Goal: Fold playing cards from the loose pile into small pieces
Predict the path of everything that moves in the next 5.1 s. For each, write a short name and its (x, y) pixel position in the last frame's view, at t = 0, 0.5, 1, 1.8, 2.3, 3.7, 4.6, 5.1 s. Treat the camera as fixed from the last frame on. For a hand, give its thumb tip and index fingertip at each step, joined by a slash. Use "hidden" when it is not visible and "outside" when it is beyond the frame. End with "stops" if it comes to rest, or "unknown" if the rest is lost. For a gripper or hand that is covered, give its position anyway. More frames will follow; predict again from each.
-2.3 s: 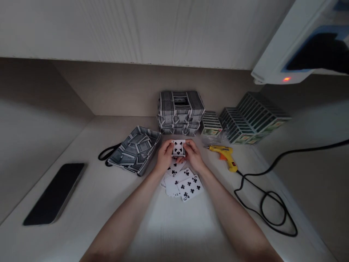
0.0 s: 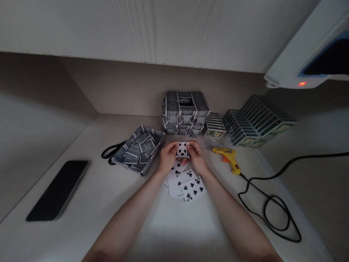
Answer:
folded clubs playing card: (183, 149) (183, 150) (183, 150) (183, 151) (183, 151) (183, 159) (182, 156) (181, 154)
left hand: (178, 146)/(181, 144) (178, 146)/(181, 144) (177, 146)/(181, 144) (177, 147)/(181, 146) (177, 146)/(181, 145) (179, 152)/(184, 155) (179, 146)/(180, 152) (178, 144)/(179, 151)
right hand: (187, 146)/(186, 145) (187, 146)/(186, 145) (187, 146)/(186, 145) (187, 147)/(186, 146) (187, 146)/(186, 145) (184, 151)/(183, 159) stops

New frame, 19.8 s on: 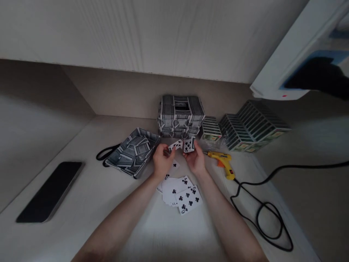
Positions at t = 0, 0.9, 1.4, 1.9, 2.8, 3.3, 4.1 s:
folded clubs playing card: (189, 145) (179, 150) (180, 150) (180, 150) (180, 150) (182, 147) (178, 145)
left hand: (174, 149)/(169, 150) (174, 159)/(179, 160) (176, 160)/(180, 161) (182, 160)/(178, 152) (182, 160)/(176, 146) (180, 155)/(175, 144) (176, 150)/(173, 142)
right hand: (195, 142)/(189, 142) (181, 149)/(183, 142) (181, 148)/(181, 143) (181, 149)/(178, 145) (181, 149)/(182, 143) (181, 152)/(184, 140) (178, 154)/(182, 139)

